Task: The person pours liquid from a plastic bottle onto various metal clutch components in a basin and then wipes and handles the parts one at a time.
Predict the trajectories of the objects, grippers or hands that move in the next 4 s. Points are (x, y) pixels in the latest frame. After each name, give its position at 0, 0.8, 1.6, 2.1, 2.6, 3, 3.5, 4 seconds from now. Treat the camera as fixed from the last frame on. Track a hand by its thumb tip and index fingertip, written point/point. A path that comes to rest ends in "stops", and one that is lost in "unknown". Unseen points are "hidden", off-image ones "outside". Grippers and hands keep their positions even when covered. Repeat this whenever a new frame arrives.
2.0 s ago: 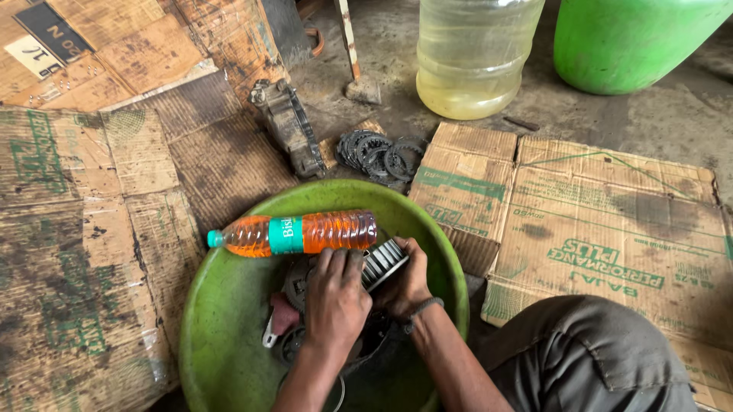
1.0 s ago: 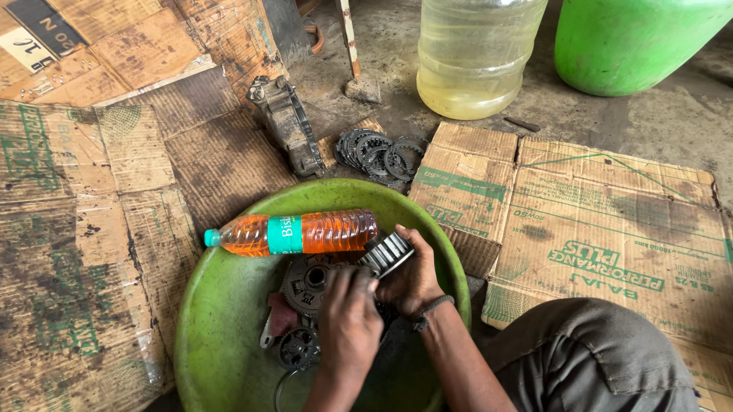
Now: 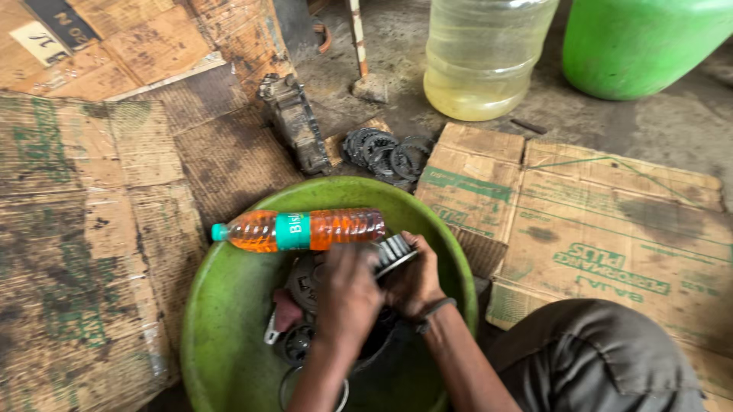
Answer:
splined metal clutch hub: (392, 255) (406, 249) (409, 245) (398, 267) (402, 255) (382, 273) (383, 252) (395, 248)
small dark scrubbing brush: hidden (374, 324) (370, 287) (366, 254) (333, 250) (329, 274) (326, 293) (357, 319)
left hand: (371, 272)/(376, 255) (383, 335)/(376, 321) (369, 348)/(366, 338) (361, 266)/(361, 249) (334, 253)/(325, 229) (338, 265)/(332, 259) (339, 293)/(332, 285) (365, 323)/(353, 316)
right hand: (404, 230)/(380, 239) (452, 217)/(394, 205) (462, 217)/(407, 198) (426, 226)/(387, 233) (430, 224)/(396, 226) (411, 243)/(393, 232) (418, 220)/(383, 218) (435, 225)/(402, 219)

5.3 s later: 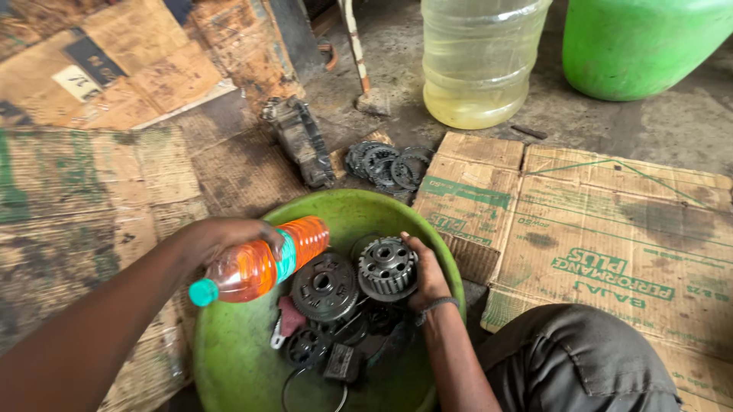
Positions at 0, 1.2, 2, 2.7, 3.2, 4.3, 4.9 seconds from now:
plastic bottle of orange liquid: (266, 259) (164, 263) (132, 257) (142, 260) (146, 266) (142, 261) (93, 259)
splined metal clutch hub: (388, 269) (357, 289) (344, 298) (352, 307) (332, 322) (353, 331) (360, 319)
left hand: (278, 255)/(277, 258) (251, 266)/(208, 247) (249, 266)/(211, 241) (250, 278)/(213, 243) (250, 282)/(213, 246) (248, 283)/(212, 254) (218, 281)/(185, 251)
right hand: (405, 235)/(394, 239) (350, 300)/(352, 262) (344, 318)/(341, 283) (340, 288)/(352, 258) (316, 306)/(312, 284) (323, 304)/(327, 292) (353, 285)/(352, 276)

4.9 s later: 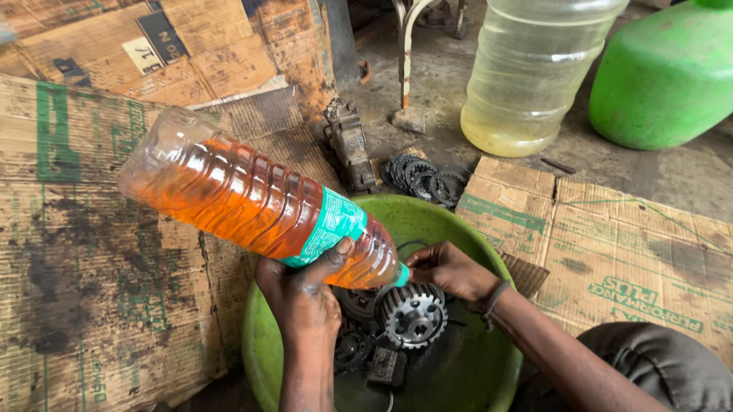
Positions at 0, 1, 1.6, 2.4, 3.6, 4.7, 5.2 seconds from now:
plastic bottle of orange liquid: (258, 204) (212, 197) (239, 197) (238, 168) (253, 164) (289, 166) (254, 172)
splined metal clutch hub: (412, 314) (406, 293) (410, 296) (408, 289) (385, 292) (383, 293) (376, 301)
left hand: (343, 246)/(305, 216) (324, 246)/(275, 209) (340, 242)/(294, 217) (333, 211)/(284, 184) (345, 218)/(303, 189) (373, 231)/(331, 191) (339, 218)/(290, 185)
right hand: (408, 280)/(404, 272) (417, 253)/(409, 260) (414, 250)/(400, 275) (415, 279)/(387, 285) (398, 281)/(379, 289) (391, 268)/(379, 276) (382, 303)/(379, 273)

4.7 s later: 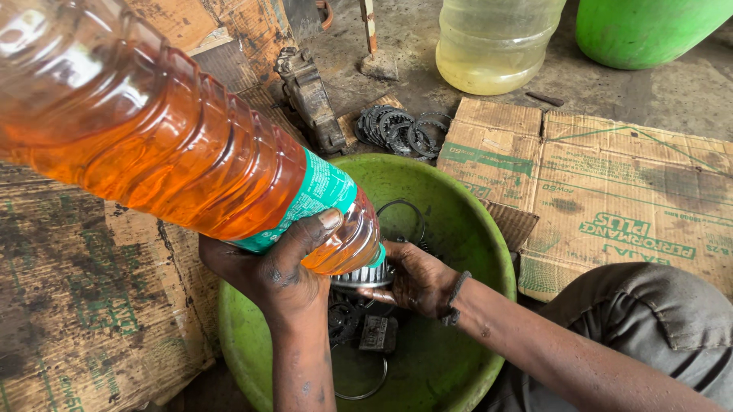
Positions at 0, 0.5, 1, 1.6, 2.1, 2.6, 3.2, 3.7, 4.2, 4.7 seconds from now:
plastic bottle of orange liquid: (183, 147) (130, 161) (109, 165) (135, 154) (131, 151) (107, 155) (117, 165) (92, 160) (99, 167) (93, 166)
splined metal clutch hub: (364, 272) (355, 284) (357, 298) (358, 300) (365, 297) (367, 288) (363, 264) (363, 260) (360, 279) (360, 262)
left hand: (320, 220)/(257, 173) (270, 209)/(199, 172) (278, 225)/(216, 186) (288, 220)/(236, 181) (289, 218)/(241, 183) (264, 224)/(203, 187) (270, 227)/(199, 181) (262, 230)/(194, 180) (262, 231)/(183, 184) (254, 233)/(185, 181)
right hand: (370, 244)/(358, 253) (361, 287)/(358, 250) (373, 286)/(354, 253) (375, 258)/(351, 251) (375, 255)/(354, 251) (371, 243)/(361, 244) (372, 255)/(365, 229) (387, 246)/(371, 227) (361, 283)/(356, 243) (370, 294)/(350, 235)

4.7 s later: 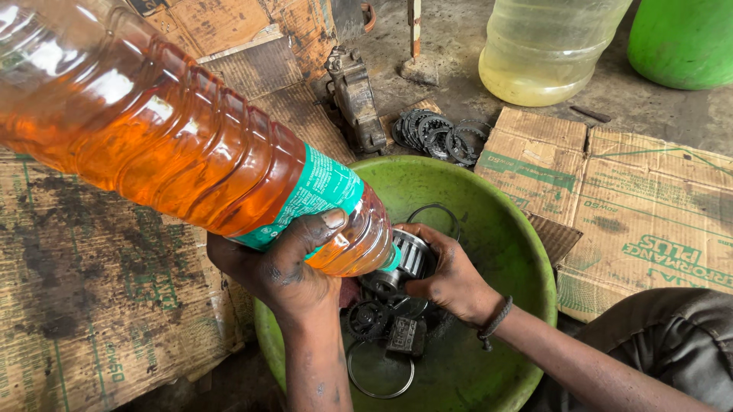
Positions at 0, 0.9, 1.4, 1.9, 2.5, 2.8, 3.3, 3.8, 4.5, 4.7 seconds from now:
plastic bottle of orange liquid: (183, 143) (191, 139) (186, 147) (224, 139) (246, 137) (268, 130) (247, 128) (221, 146) (195, 142) (184, 144)
splined metal clutch hub: (399, 261) (404, 273) (403, 284) (399, 286) (402, 282) (403, 285) (399, 284) (395, 285) (395, 288) (391, 284)
left hand: (321, 221)/(258, 165) (320, 213)/(254, 168) (330, 215)/(272, 166) (355, 212)/(304, 171) (370, 213)/(323, 179) (380, 215)/(332, 165) (359, 209)/(306, 159) (339, 215)/(283, 165) (334, 216)/(281, 164) (327, 216)/(268, 168)
right hand: (406, 293)/(390, 233) (425, 255)/(416, 253) (421, 247)/(398, 241) (411, 253)/(386, 237) (417, 242)/(392, 231) (414, 244)/(390, 229) (407, 252)/(387, 237) (400, 300)/(387, 240) (394, 274)/(386, 250) (399, 263)/(388, 258)

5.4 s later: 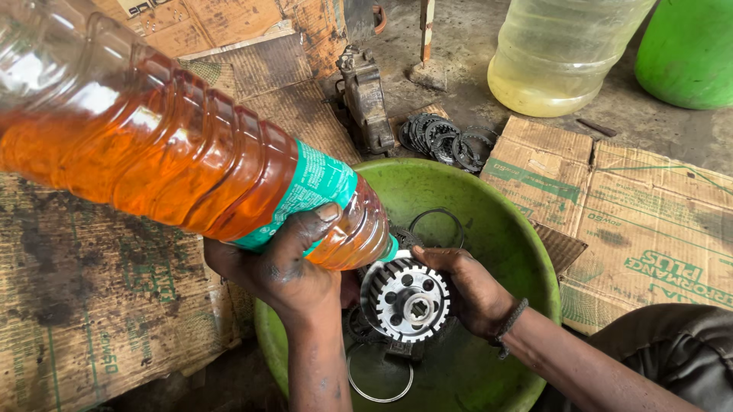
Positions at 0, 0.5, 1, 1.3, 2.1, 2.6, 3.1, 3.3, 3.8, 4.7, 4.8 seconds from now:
plastic bottle of orange liquid: (183, 151) (213, 140) (230, 142) (231, 139) (263, 141) (263, 143) (246, 140) (240, 145) (228, 136) (255, 135) (258, 136)
splined metal clutch hub: (407, 298) (412, 300) (423, 280) (421, 269) (425, 288) (438, 258) (417, 294) (410, 299) (403, 302) (421, 299) (421, 294)
left hand: (311, 217)/(256, 175) (339, 215)/(285, 162) (345, 222)/(302, 175) (347, 223)/(298, 174) (384, 231)/(331, 178) (386, 222)/(333, 171) (377, 218)/(336, 182) (363, 218)/(310, 176) (347, 211)/(297, 170) (357, 212)/(315, 172) (360, 213)/(313, 173)
right hand: (420, 253)/(404, 262) (429, 254)/(411, 258) (448, 248)/(427, 250) (452, 253)/(431, 256) (432, 257)/(411, 255) (437, 236)/(405, 248) (434, 236)/(389, 263) (424, 246)/(394, 267) (423, 260)/(393, 282) (422, 256)/(409, 269) (426, 246)/(410, 261)

